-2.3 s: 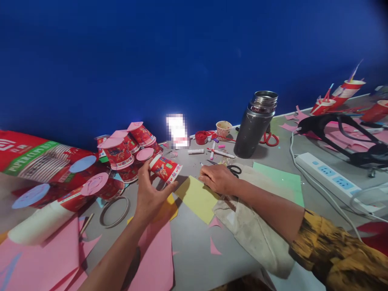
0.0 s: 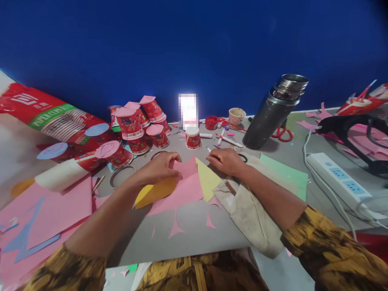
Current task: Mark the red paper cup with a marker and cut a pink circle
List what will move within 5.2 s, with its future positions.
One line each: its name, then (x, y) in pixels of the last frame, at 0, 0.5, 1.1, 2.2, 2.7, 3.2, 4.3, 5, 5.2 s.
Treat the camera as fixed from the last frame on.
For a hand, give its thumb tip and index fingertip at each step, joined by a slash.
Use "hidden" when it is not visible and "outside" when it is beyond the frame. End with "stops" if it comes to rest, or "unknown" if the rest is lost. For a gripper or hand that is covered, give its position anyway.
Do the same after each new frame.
pink paper sheet with curved cutouts: (181, 184) (185, 178) (182, 171) (188, 173) (190, 179) stops
left hand: (182, 174)/(180, 165) (186, 200)/(188, 189) (179, 188)/(183, 185) (191, 194)/(198, 178) (194, 203)/(199, 182) (186, 192)/(191, 199) (183, 194)/(188, 196) (177, 192)/(185, 193) (139, 185)/(143, 187)
right hand: (207, 158)/(210, 161) (205, 163)/(208, 166) (207, 178)/(211, 182) (206, 179)/(209, 183) (203, 178)/(206, 185) (199, 180)/(203, 190) stops

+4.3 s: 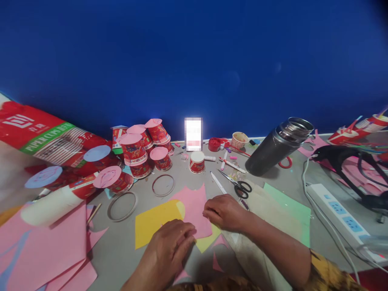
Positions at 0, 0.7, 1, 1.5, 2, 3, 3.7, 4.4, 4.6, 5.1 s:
thin metal ring: (163, 185) (163, 185) (163, 185) (163, 185) (163, 185) (197, 204) (199, 218) stops
left hand: (192, 233)/(196, 235) (186, 232)/(194, 232) (145, 222)/(147, 222) unknown
right hand: (204, 213)/(208, 216) (204, 212)/(208, 216) (206, 212)/(208, 218) (206, 212)/(209, 218) (206, 212)/(209, 216) (211, 195)/(211, 200) (208, 199)/(210, 201) (208, 201)/(209, 204) (207, 203)/(208, 204) (207, 205)/(206, 207)

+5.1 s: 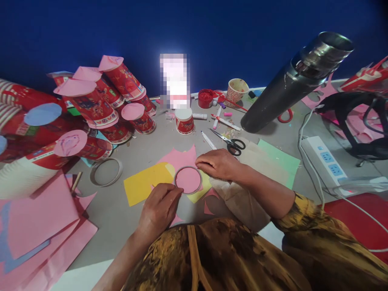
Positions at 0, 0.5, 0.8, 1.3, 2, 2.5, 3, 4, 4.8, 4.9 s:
left hand: (177, 192)/(183, 189) (177, 192)/(183, 189) (177, 192)/(183, 189) (178, 193)/(183, 189) (174, 197)/(180, 195) (178, 199)/(183, 198) (177, 200)/(184, 198) (173, 197)/(180, 193) (181, 203)/(187, 194) (180, 204)/(187, 195)
right hand: (197, 165)/(196, 167) (197, 166)/(197, 169) (197, 166)/(197, 169) (198, 165)/(197, 168) (197, 165)/(198, 168) (192, 186)/(193, 172) (200, 192)/(187, 169) (194, 194)/(185, 168) (195, 171)/(194, 157) (206, 148)/(207, 146)

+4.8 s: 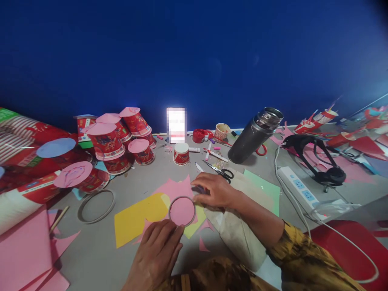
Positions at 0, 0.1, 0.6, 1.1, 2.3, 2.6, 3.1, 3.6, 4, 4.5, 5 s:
white marker with pink tip: (218, 156) (218, 156) (215, 153) (214, 156) (185, 200) (185, 200) (188, 204) (178, 199) (176, 207) (174, 225) (177, 219)
right hand: (191, 201)/(190, 187) (201, 178)/(202, 176) (221, 157)/(220, 156) (219, 162)/(215, 155) (179, 204)/(181, 205) (180, 204)/(181, 205) (185, 205)/(188, 209) (181, 199)/(182, 196) (183, 205)/(183, 203) (184, 216)/(182, 218) (184, 217)/(183, 220)

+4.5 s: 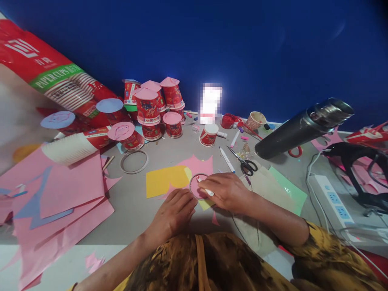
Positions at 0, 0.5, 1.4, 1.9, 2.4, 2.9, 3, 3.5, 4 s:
thin metal ring: (201, 186) (201, 186) (201, 186) (200, 183) (138, 166) (135, 169) stops
white marker with pink tip: (206, 191) (212, 186) (240, 142) (244, 146) stops
left hand: (192, 206)/(198, 204) (192, 206)/(199, 203) (199, 196)/(202, 173) (199, 191)/(194, 167) (149, 173)/(134, 155) (160, 179)/(157, 174) (169, 184)/(164, 179) (171, 184)/(167, 190) (180, 189)/(169, 194)
right hand: (203, 190)/(201, 191) (205, 190)/(202, 192) (243, 149)/(237, 149) (241, 151)/(237, 148) (210, 164)/(210, 152) (209, 166)/(208, 162) (209, 166)/(208, 165) (211, 156)/(219, 168) (204, 156)/(211, 171)

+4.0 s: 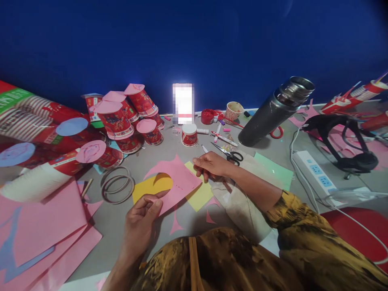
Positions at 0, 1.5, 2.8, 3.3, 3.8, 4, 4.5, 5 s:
pink paper sheet with curved cutouts: (177, 183) (171, 171) (146, 157) (150, 157) (149, 157) (147, 157) (144, 157) (143, 157)
black-handled scissors: (230, 154) (227, 154) (181, 168) (184, 169) (184, 169) (184, 169) (186, 171) (187, 173)
left hand: (165, 199)/(157, 206) (177, 172)/(165, 184) (159, 156)/(152, 174) (162, 159)/(156, 175) (162, 159)/(156, 172) (161, 157)/(155, 170) (156, 158)/(148, 170) unknown
right hand: (187, 159)/(197, 171) (232, 160)/(235, 160) (186, 177)/(188, 184) (189, 176)/(190, 185) (188, 177)/(191, 186) (188, 178)/(191, 186) (188, 180)/(193, 188) (192, 181)/(193, 189)

